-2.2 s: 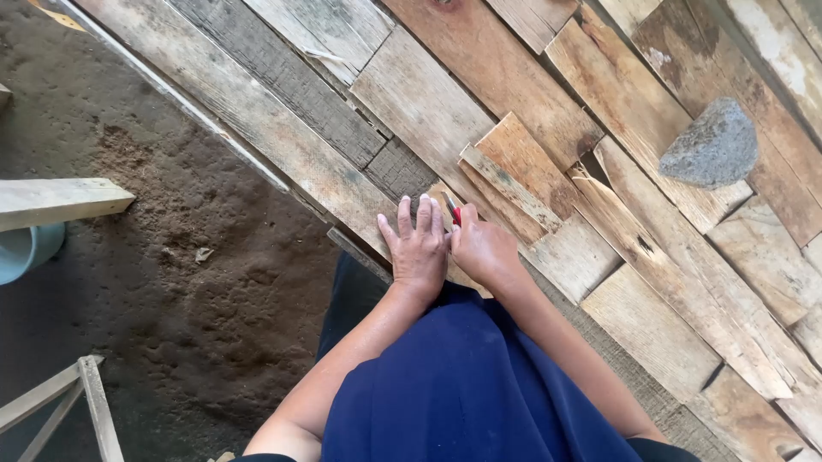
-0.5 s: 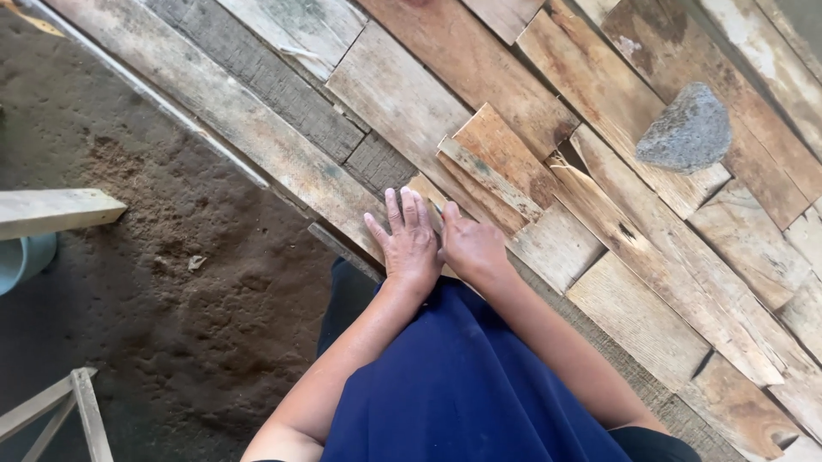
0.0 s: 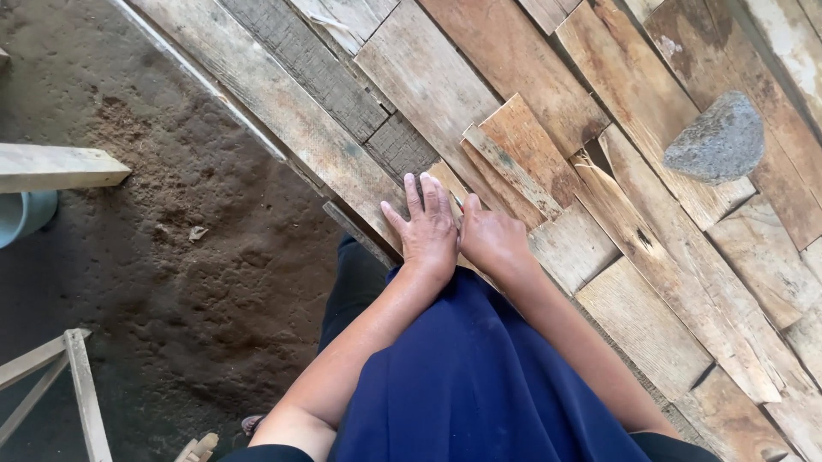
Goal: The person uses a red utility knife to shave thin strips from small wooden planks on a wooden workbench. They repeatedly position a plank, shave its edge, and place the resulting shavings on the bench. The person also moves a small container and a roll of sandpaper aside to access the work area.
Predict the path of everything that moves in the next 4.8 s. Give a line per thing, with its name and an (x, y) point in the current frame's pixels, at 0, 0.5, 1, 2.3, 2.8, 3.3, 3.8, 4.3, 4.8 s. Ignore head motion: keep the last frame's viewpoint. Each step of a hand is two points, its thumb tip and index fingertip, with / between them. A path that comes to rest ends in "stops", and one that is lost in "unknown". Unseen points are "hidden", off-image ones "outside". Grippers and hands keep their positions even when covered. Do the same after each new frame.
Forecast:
red utility knife: (462, 210) (472, 224) (488, 232) (526, 274) (542, 291) (514, 263) (515, 267) (524, 273) (538, 284)
small thin wooden plank: (459, 216) (463, 217) (471, 221) (477, 228) stops
left hand: (451, 227)/(433, 185) (466, 244)/(433, 184) (467, 244)/(435, 184) (469, 245)/(433, 183) (467, 245)/(433, 183) (466, 246)/(432, 182) (465, 245)/(432, 183) (482, 238)/(433, 183) (479, 237)/(433, 180)
right hand: (462, 220)/(473, 221) (468, 234)/(480, 232) (486, 246)/(493, 245) (522, 288)/(522, 286) (525, 299)/(531, 301) (498, 267)/(506, 267) (498, 270)/(505, 271) (505, 277)/(509, 277) (519, 289)/(521, 290)

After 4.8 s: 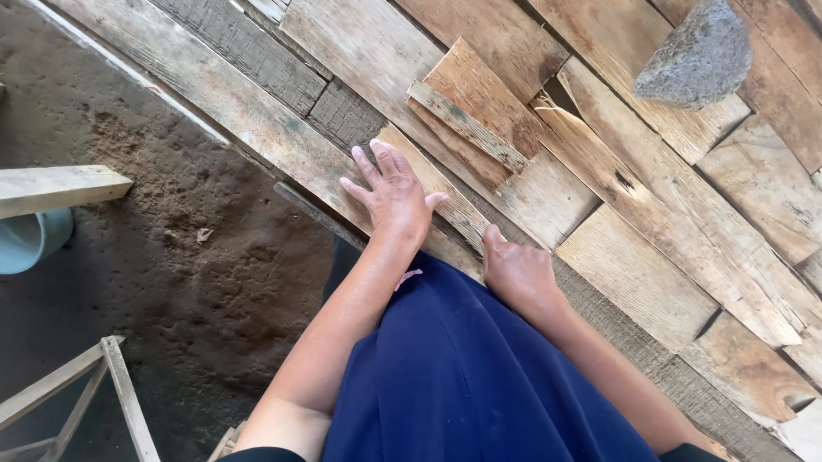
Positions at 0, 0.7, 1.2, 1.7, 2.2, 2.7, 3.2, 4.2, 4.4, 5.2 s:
red utility knife: (485, 241) (504, 256) (518, 272) (532, 282) (629, 334) (623, 342) (623, 342) (623, 342) (623, 342) (607, 310)
small thin wooden plank: (444, 194) (448, 196) (450, 199) (451, 197) (454, 200) (446, 172) (478, 186) (485, 199) (482, 202) (471, 186)
left hand: (444, 202)/(387, 147) (443, 202)/(387, 146) (443, 200)/(387, 145) (442, 200)/(387, 144) (436, 191)/(388, 147) (421, 183)/(386, 148) (485, 198)/(483, 183) (491, 200)/(490, 193) (482, 197)/(482, 195) (466, 191)/(462, 186)
right hand: (490, 252)/(494, 252) (502, 271)/(511, 269) (516, 281)/(528, 284) (525, 295)/(536, 296) (557, 293)/(568, 283) (482, 225)/(493, 214) (485, 194)/(486, 192) (490, 197)/(488, 201) (494, 193)/(494, 199) (593, 321)/(602, 298)

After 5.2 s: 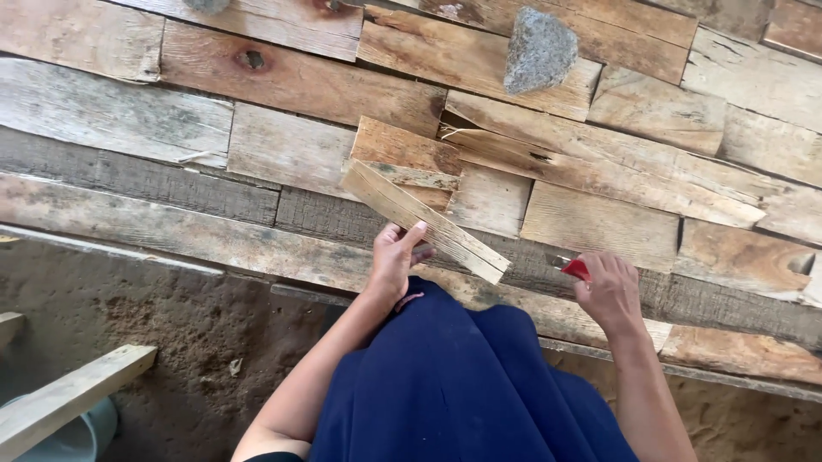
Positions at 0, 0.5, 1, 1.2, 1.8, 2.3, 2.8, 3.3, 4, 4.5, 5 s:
red utility knife: (578, 268) (457, 255) (429, 254) (431, 253) (438, 260) (488, 283) (452, 260) (485, 230) (367, 233) (355, 229) (360, 222)
small thin wooden plank: (425, 222) (416, 234) (413, 232) (415, 231) (423, 238) (431, 242) (413, 229) (449, 241) stops
left hand: (422, 227)/(419, 225) (402, 231)/(388, 206) (413, 233)/(387, 198) (414, 234)/(388, 199) (417, 225)/(376, 192) (416, 226)/(376, 192) (385, 221)/(353, 193) (379, 228)/(378, 228) (380, 234)/(369, 217) (383, 231)/(383, 223) (378, 230)/(380, 223)
right hand: (584, 283)/(580, 260) (465, 261)/(467, 256) (446, 260)/(451, 256) (448, 260)/(453, 255) (467, 271)/(465, 271) (513, 292)/(516, 296) (455, 260)/(462, 242) (492, 245)/(489, 238) (393, 243)/(405, 239) (386, 242)/(395, 241) (390, 238)/(399, 236)

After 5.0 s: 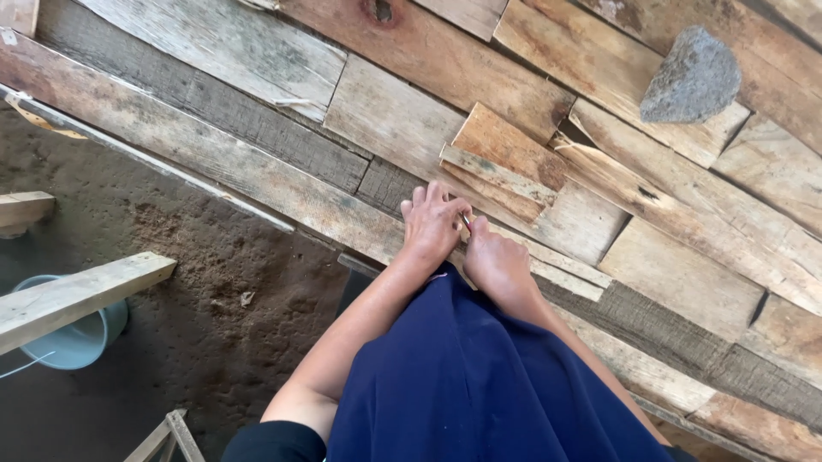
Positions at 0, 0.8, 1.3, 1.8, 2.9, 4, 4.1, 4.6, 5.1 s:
red utility knife: (469, 228) (481, 240) (468, 230) (481, 241) (479, 236) (535, 288) stops
small thin wooden plank: (533, 254) (529, 255) (529, 254) (531, 254) (539, 256) (508, 254) stops
narrow wood strip: hidden hidden hidden hidden hidden (527, 240) (528, 215) outside outside
left hand: (457, 225)/(462, 219) (455, 227)/(463, 216) (454, 224)/(453, 204) (457, 226)/(452, 206) (464, 209)/(454, 207) (463, 212)/(458, 215) (464, 189)/(464, 190) outside outside
right hand: (472, 239)/(480, 239) (477, 253)/(489, 254) (467, 241)/(476, 244) (489, 256)/(495, 262) (493, 250)/(494, 250) (549, 257)/(548, 257) (554, 242)/(550, 236) (572, 21)/outside outside

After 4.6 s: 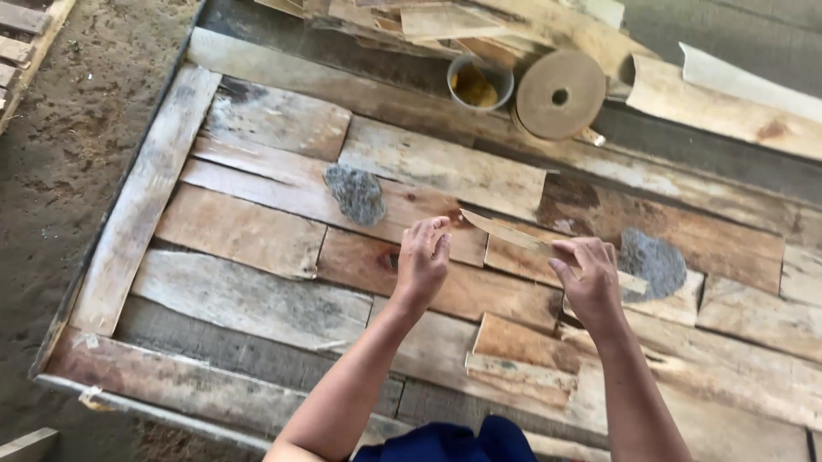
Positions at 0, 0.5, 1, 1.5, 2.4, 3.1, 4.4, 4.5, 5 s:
red utility knife: outside outside outside outside outside outside outside outside (578, 460)
narrow wood strip: (546, 245) (508, 154) (488, 149) (508, 153) (522, 158) (521, 157) (550, 280) (542, 322) (458, 420)
left hand: (446, 237)/(446, 222) (429, 173)/(429, 146) (435, 176)/(433, 138) (436, 160)/(432, 137) (446, 162)/(447, 140) (449, 161)/(450, 138) (514, 287)/(518, 284) (525, 339)/(532, 325) (456, 424)/(455, 420)
right hand: (549, 260)/(554, 243) (510, 167)/(514, 152) (504, 164)/(507, 150) (546, 174)/(547, 158) (560, 181)/(563, 166) (560, 182)/(563, 169) (580, 269)/(575, 269) (579, 303)/(571, 301) outside/(583, 457)

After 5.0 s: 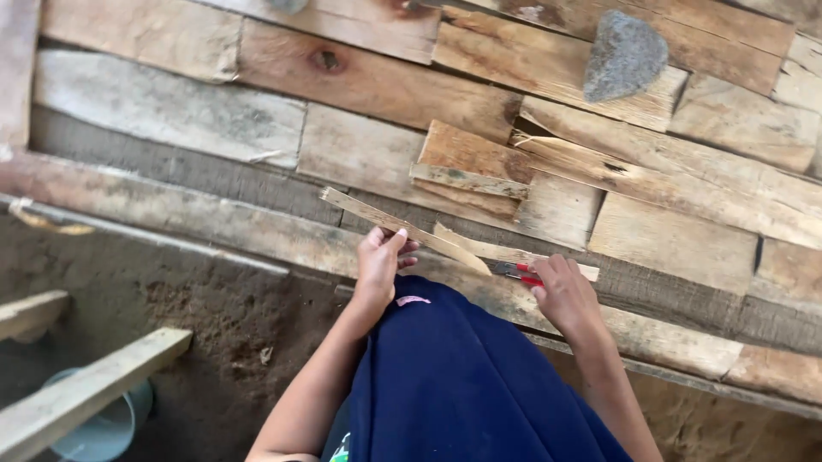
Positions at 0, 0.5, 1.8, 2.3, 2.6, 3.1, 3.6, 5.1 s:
red utility knife: (528, 273) (533, 277) (326, 210) (287, 207) (287, 209) (279, 212) (294, 222) (351, 234)
narrow wood strip: (406, 231) (375, 219) (333, 221) (315, 216) (315, 216) (310, 216) (329, 219) (339, 224)
left hand: (403, 234)/(404, 233) (367, 222)/(370, 222) (360, 235)/(304, 213) (360, 246)/(303, 214) (362, 246)/(304, 213) (357, 240)/(300, 213) stops
right hand: (534, 294)/(533, 270) (546, 288)/(547, 269) (339, 217)/(346, 204) (306, 213)/(317, 202) (308, 213)/(317, 202) (302, 215)/(313, 207) (330, 224)/(331, 217) (375, 236)/(386, 233)

